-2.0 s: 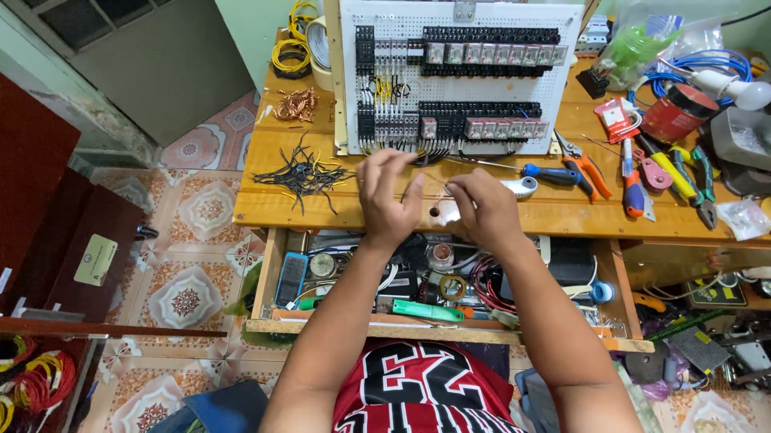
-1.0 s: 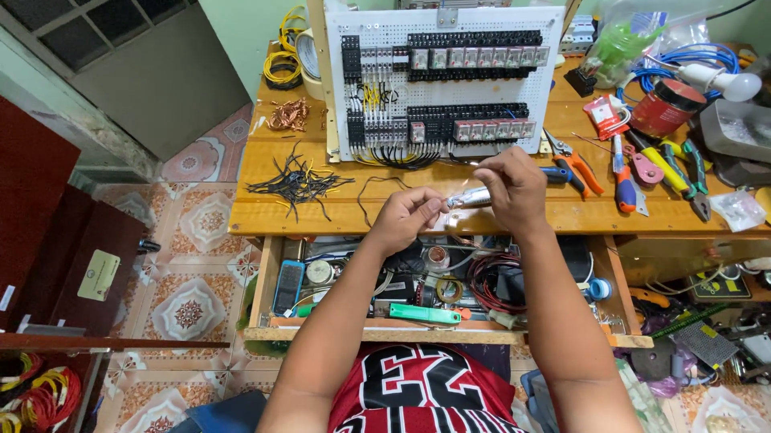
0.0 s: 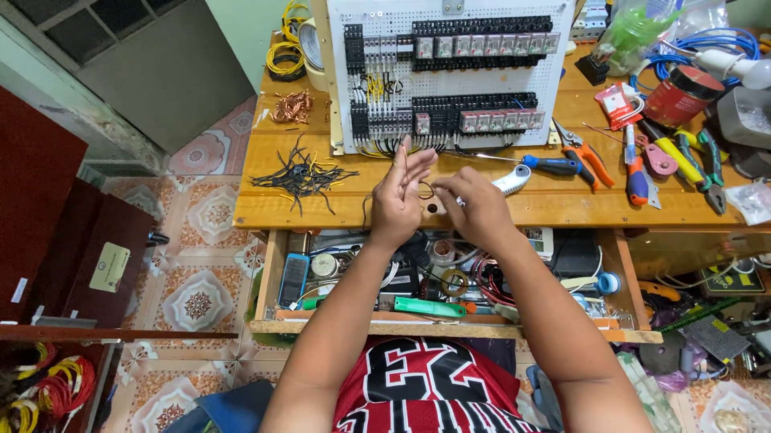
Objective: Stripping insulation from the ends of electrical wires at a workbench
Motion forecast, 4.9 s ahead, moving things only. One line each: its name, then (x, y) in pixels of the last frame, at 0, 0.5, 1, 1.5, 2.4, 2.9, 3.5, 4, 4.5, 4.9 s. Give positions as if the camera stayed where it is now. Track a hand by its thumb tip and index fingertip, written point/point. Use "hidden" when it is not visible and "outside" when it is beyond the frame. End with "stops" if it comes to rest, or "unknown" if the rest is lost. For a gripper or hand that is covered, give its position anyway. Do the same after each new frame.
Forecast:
bare copper wire: (425, 190) (438, 155) (475, 176) (462, 191) (459, 188) (468, 199) (464, 202) (439, 181) (435, 187) (462, 193)
left hand: (414, 178)/(403, 140) (405, 173)/(429, 169) (446, 208)/(456, 210) (444, 223)/(462, 197) (435, 203)/(465, 181) (451, 218)/(466, 213) (448, 216)/(455, 205) (423, 187)/(429, 156) (435, 186)/(445, 162) (442, 201)/(454, 193)
right hand: (438, 192)/(436, 185) (466, 167)/(461, 163) (530, 137)/(520, 136) (495, 149)/(493, 149) (464, 182)/(462, 179) (486, 165)/(482, 161) (490, 166)/(486, 161) (462, 170)/(459, 166) (443, 198)/(441, 196) (482, 164)/(479, 162)

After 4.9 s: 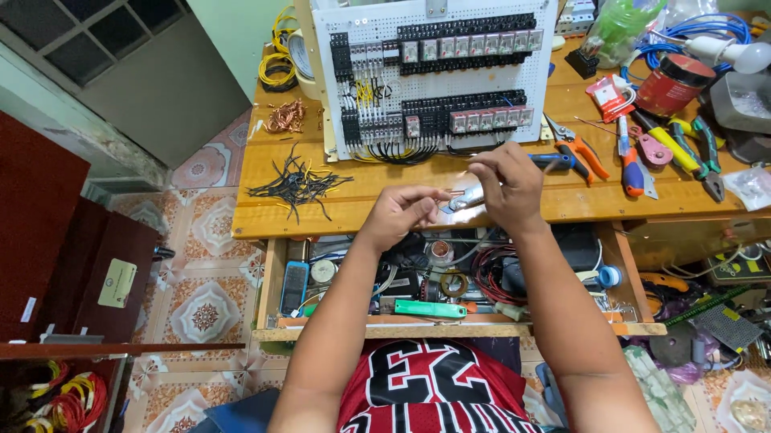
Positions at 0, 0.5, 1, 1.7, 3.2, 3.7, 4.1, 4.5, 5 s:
bare copper wire: (454, 192) (399, 185) (450, 185) (443, 170) (440, 198) (439, 206) (435, 206) (444, 191) (447, 186)
left hand: (435, 202)/(446, 193) (374, 165)/(365, 139) (441, 197)/(450, 192) (422, 185)/(436, 176) (429, 193)/(443, 200) (438, 204)/(444, 205) (435, 207)/(423, 181) (437, 194)/(434, 187) (438, 198)/(443, 192)
right hand: (471, 162)/(469, 161) (420, 198)/(418, 196) (461, 173)/(463, 169) (481, 145)/(482, 151) (442, 215)/(429, 173) (440, 224)/(436, 208) (439, 217)/(435, 206) (458, 190)/(457, 188) (464, 171)/(462, 172)

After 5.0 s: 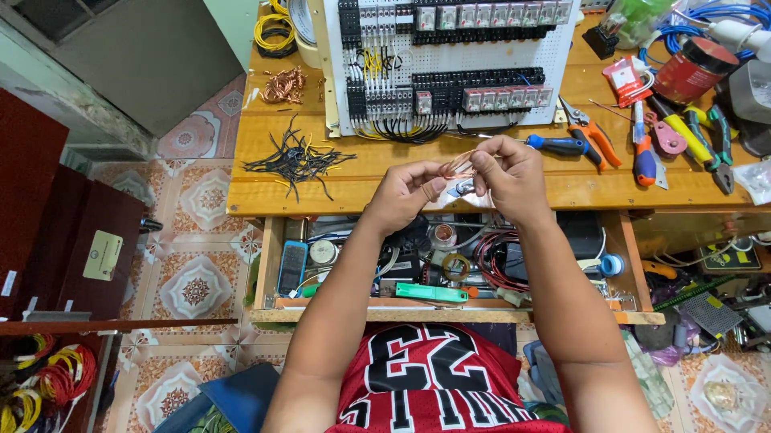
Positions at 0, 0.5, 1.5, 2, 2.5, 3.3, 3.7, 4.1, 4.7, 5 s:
bare copper wire: (457, 168) (446, 185) (453, 184) (447, 173) (448, 172) (441, 175) (444, 169) (440, 159) (428, 156) (446, 175)
left hand: (447, 181)/(451, 175) (438, 179)/(455, 179) (445, 186)/(454, 188) (438, 174)/(444, 168) (439, 171)/(442, 171) (440, 174)/(438, 178) (443, 165)/(438, 165) (436, 157)/(433, 154) (412, 152)/(408, 158) (439, 177)/(432, 180)
right hand: (474, 153)/(473, 154) (450, 173)/(453, 173) (457, 170)/(456, 170) (457, 165)/(454, 166) (454, 173)/(451, 163) (448, 173)/(445, 169) (456, 162)/(451, 172) (455, 154)/(452, 166) (471, 157)/(472, 153) (469, 134)/(473, 130)

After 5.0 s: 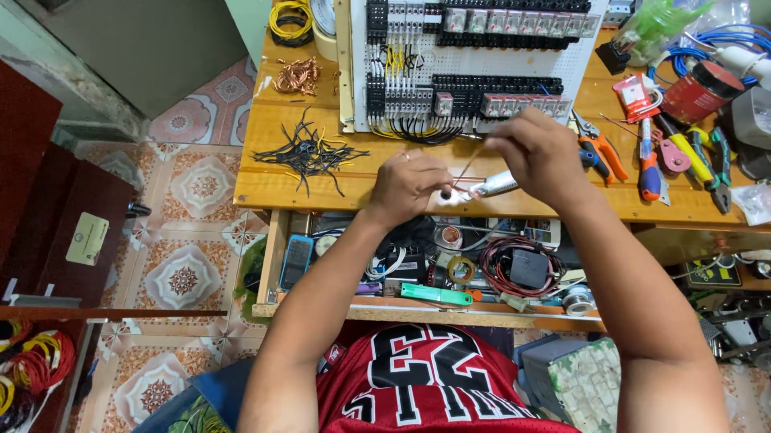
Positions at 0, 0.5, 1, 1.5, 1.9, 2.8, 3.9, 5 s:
bare copper wire: (463, 180) (428, 146) (458, 175) (468, 184) (462, 179) (436, 154) (454, 179) (452, 181)
left hand: (457, 181)/(449, 184) (417, 149)/(417, 145) (446, 178)/(446, 176) (454, 193)/(456, 186) (446, 185)/(451, 175) (427, 154)/(428, 154) (448, 182)/(451, 182) (448, 183)/(451, 176)
right hand: (488, 140)/(492, 137) (446, 194)/(449, 191) (478, 152)/(485, 149) (485, 162)/(486, 156) (481, 172)/(482, 167) (455, 213)/(452, 205) (470, 146)/(467, 141) (464, 149)/(464, 146)

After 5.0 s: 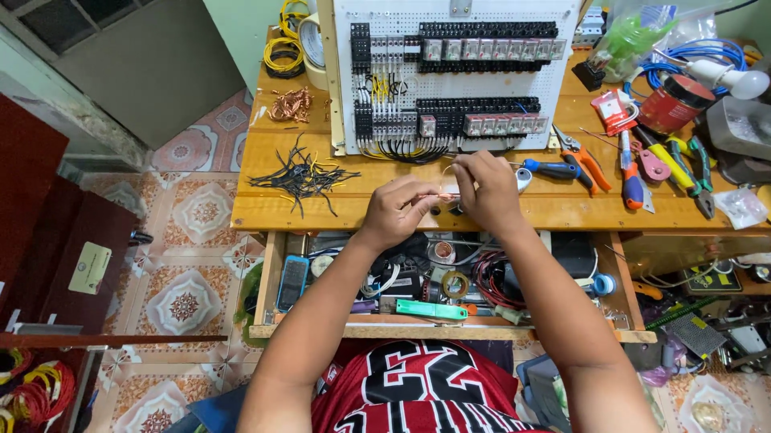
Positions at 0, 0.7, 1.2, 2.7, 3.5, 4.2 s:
bare copper wire: (443, 196) (425, 177) (431, 184) (429, 180) (444, 201) (442, 192)
left hand: (439, 197)/(441, 191) (420, 176)/(419, 176) (422, 182)/(424, 181) (425, 178)/(430, 170) (445, 203)/(441, 199) (439, 197)/(436, 193)
right hand: (454, 165)/(454, 162) (441, 196)/(439, 190) (438, 192)/(438, 188) (439, 190)/(440, 191) (445, 187)/(445, 192) (451, 187)/(450, 191)

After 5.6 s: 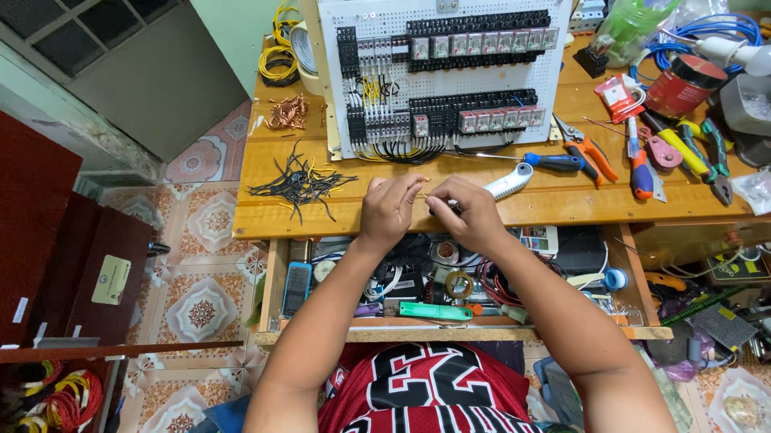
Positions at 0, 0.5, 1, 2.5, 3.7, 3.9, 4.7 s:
bare copper wire: (423, 186) (438, 202) (432, 186) (430, 192) (430, 194) (431, 195) (440, 211)
left hand: (423, 184)/(425, 179) (435, 204)/(434, 204) (430, 189)/(431, 184) (422, 188)/(421, 194) (425, 193)/(429, 195) (430, 196)/(430, 194) (430, 206)/(434, 207)
right hand: (428, 198)/(428, 201) (442, 190)/(442, 192) (435, 189)/(434, 195) (433, 198)/(438, 176) (433, 196)/(431, 191) (437, 194)/(436, 190) (446, 208)/(443, 219)

